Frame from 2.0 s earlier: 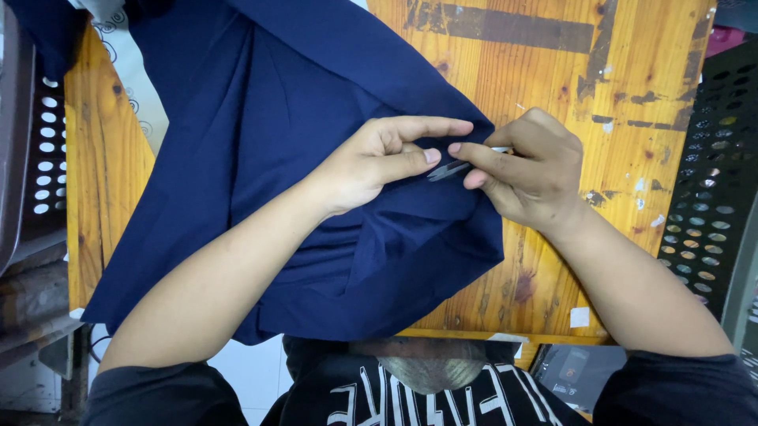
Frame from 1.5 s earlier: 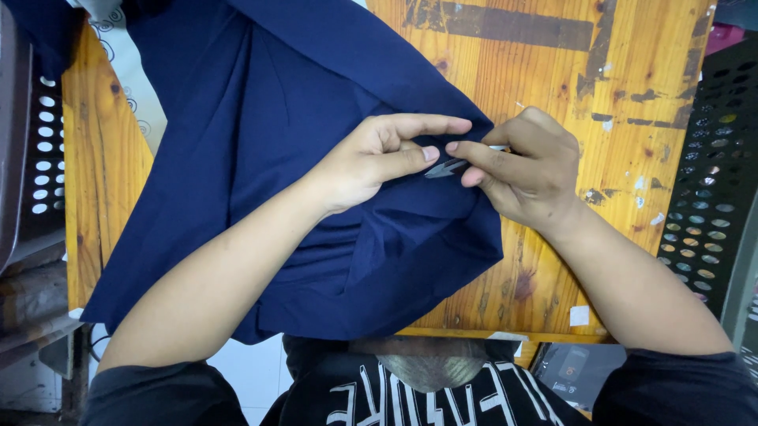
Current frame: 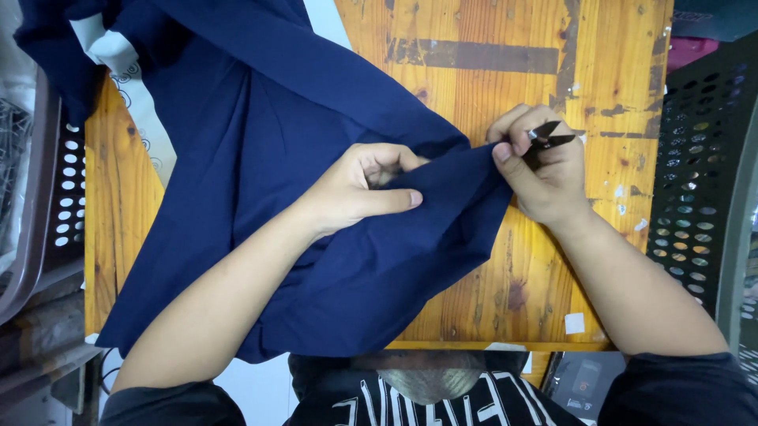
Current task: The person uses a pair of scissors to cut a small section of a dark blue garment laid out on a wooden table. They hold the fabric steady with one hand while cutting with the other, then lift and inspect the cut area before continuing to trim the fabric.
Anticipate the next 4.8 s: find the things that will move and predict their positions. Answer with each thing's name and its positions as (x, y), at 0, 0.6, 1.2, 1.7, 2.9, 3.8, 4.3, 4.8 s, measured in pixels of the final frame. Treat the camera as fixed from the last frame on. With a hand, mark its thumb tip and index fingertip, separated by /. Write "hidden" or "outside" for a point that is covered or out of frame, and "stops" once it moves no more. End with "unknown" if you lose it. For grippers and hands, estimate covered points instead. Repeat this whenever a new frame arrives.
dark blue garment: (296, 160) (292, 158) (295, 158) (292, 161) (291, 162) (290, 162) (292, 160) (295, 181)
small black thread scissors: (540, 137) (494, 163) (482, 190) (450, 191) (455, 187) (439, 189) (495, 155) (646, 111)
left hand: (427, 199)/(429, 186) (424, 175)/(436, 177) (422, 178)/(428, 183) (422, 181)/(429, 188) (419, 179)/(427, 186) (420, 178)/(427, 187) (422, 176)/(430, 182) (415, 240)/(423, 223)
right hand: (492, 145)/(516, 156) (454, 165)/(480, 176) (500, 176)/(492, 177) (454, 159)/(476, 181) (462, 158)/(479, 180) (447, 160)/(471, 180) (518, 189)/(484, 167) (586, 107)/(609, 130)

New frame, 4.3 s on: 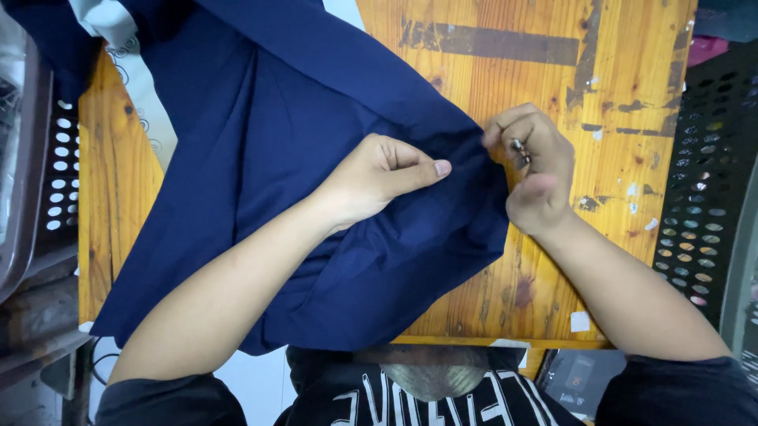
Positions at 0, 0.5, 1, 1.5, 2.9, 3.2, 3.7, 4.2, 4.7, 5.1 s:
dark blue garment: (302, 150) (308, 172) (333, 184) (265, 253) (217, 253) (226, 247) (229, 246) (179, 314) (200, 315) (227, 292)
small black thread scissors: (521, 151) (686, 109) (722, 76) hidden (333, 191) (340, 177) (347, 168) (338, 201) outside (279, 400)
left hand: (438, 171)/(445, 177) (432, 238)/(440, 220) (262, 324)/(278, 307) outside/(172, 406) (151, 393)/(143, 391) (225, 407)/(167, 406) (119, 403)/(152, 395) outside/(174, 418) outside/(208, 389) (241, 421)/(238, 379)
right hand: (548, 188)/(505, 163) (621, 103)/(643, 128) (709, 44)/(703, 76) (509, 130)/(527, 139) (296, 201)/(330, 223) (302, 187)/(334, 207) (310, 181)/(341, 205) (314, 216)/(332, 230) outside (214, 391)/(276, 407)

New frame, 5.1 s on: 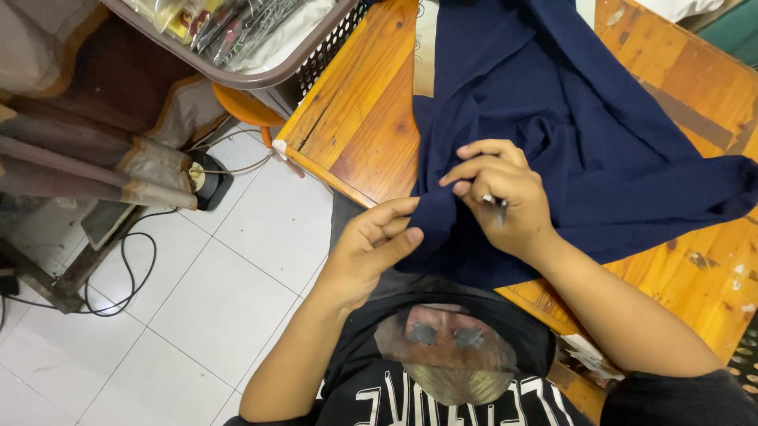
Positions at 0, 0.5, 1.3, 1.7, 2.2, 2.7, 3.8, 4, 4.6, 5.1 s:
dark blue garment: (521, 106) (527, 110) (571, 57) (575, 24) (589, 37) (608, 63) (622, 62) (622, 62) (619, 65) (617, 66)
small black thread scissors: (496, 205) (516, 200) (666, 142) (732, 104) (718, 94) (671, 132) (655, 139) (655, 138) (645, 141) (643, 138)
left hand: (416, 233)/(425, 206) (424, 234)/(423, 189) (558, 138)/(560, 131) (618, 78)/(625, 87) (607, 87)/(630, 88) (613, 135)/(631, 132) (634, 121)/(653, 117) stops
right hand: (450, 178)/(484, 212) (468, 180)/(503, 213) (594, 126)/(635, 158) (670, 89)/(703, 119) outside/(682, 115) (706, 104)/(676, 144) (701, 108)/(664, 143) (706, 105)/(665, 142) (692, 109)/(662, 140) (692, 106)/(661, 137)

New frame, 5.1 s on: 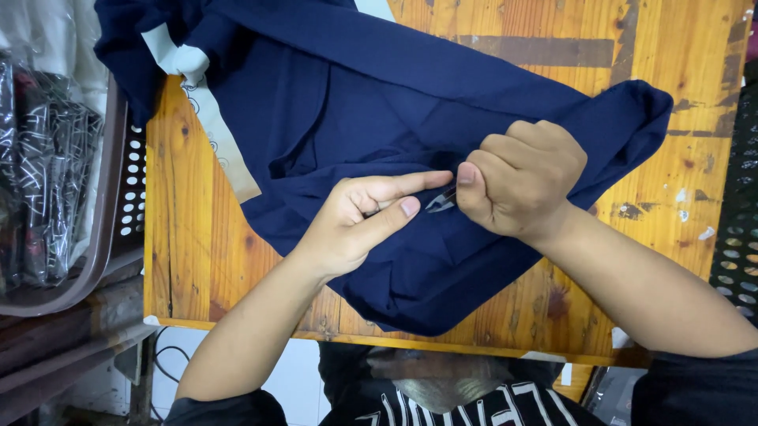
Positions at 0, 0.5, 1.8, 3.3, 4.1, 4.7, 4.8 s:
small black thread scissors: (447, 199) (444, 199) (436, 195) (439, 197) (430, 197) (439, 194) (441, 194)
left hand: (417, 198)/(443, 169) (418, 199)/(441, 171) (426, 220)/(438, 164) stops
right hand: (471, 151)/(475, 173) (474, 150)/(467, 169) (468, 145)/(460, 163) (467, 147)/(464, 165) (465, 149)/(460, 167) (464, 151)/(466, 175) (463, 152)/(473, 177)

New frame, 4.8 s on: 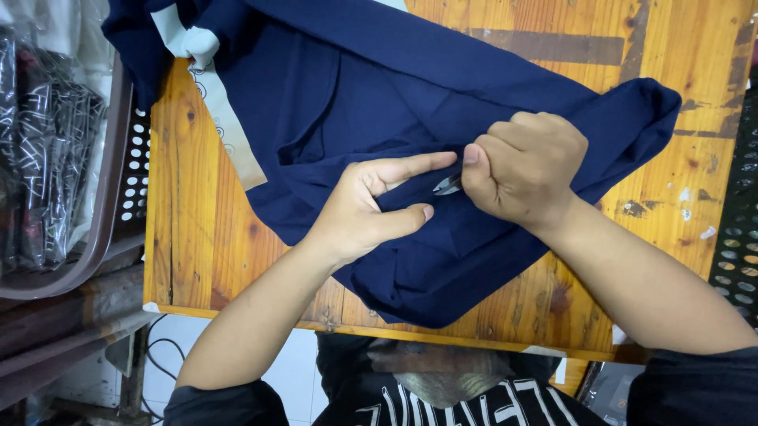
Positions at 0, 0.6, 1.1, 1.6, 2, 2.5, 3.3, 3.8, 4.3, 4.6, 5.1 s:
small black thread scissors: (452, 183) (445, 185) (445, 186) (438, 173) (442, 171) (444, 172) (438, 177) stops
right hand: (478, 141)/(485, 167) (475, 142)/(476, 162) (474, 137)/(476, 162) (455, 133)/(485, 176) (456, 126)/(491, 175) (460, 126)/(492, 175) (455, 132)/(484, 178) stops

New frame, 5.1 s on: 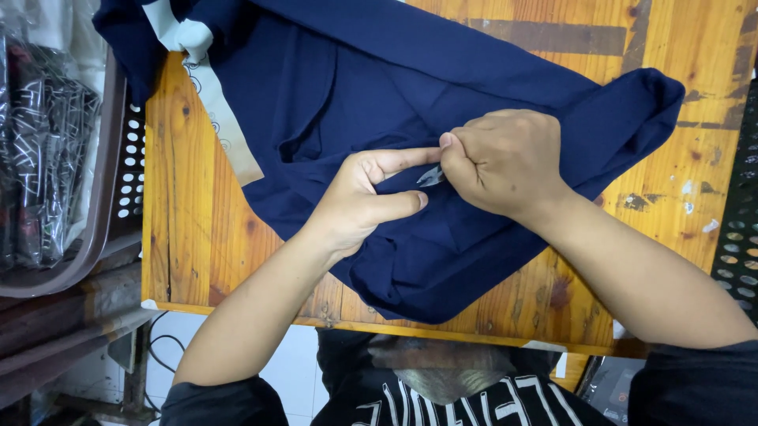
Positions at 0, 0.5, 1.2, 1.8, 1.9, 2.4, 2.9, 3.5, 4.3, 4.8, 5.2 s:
dark blue garment: (371, 123) (372, 122) (372, 122) (371, 122) (371, 122) (370, 122) (373, 121) (370, 115) (350, 93) (358, 93) (366, 91)
small black thread scissors: (436, 175) (436, 174) (437, 177) (434, 177) (433, 177) (432, 177) (438, 173) (466, 171) (554, 105) (553, 106) (497, 147)
left hand: (429, 198)/(443, 147) (428, 198)/(442, 147) (431, 200)/(442, 147) (429, 199)/(442, 146) (428, 199)/(442, 146) (428, 199)/(440, 146) (431, 199)/(443, 144) (425, 202)/(434, 117) (424, 195)/(412, 85) (409, 194)/(409, 95) (415, 187)/(417, 100)
right hand: (451, 127)/(480, 173) (451, 127)/(481, 173) (454, 126)/(480, 171) (452, 127)/(481, 173) (452, 127)/(480, 173) (450, 128)/(479, 174) (455, 125)/(483, 174) (418, 173)/(420, 143) (493, 88)/(497, 85) (492, 83)/(488, 73) (446, 139)/(451, 115)

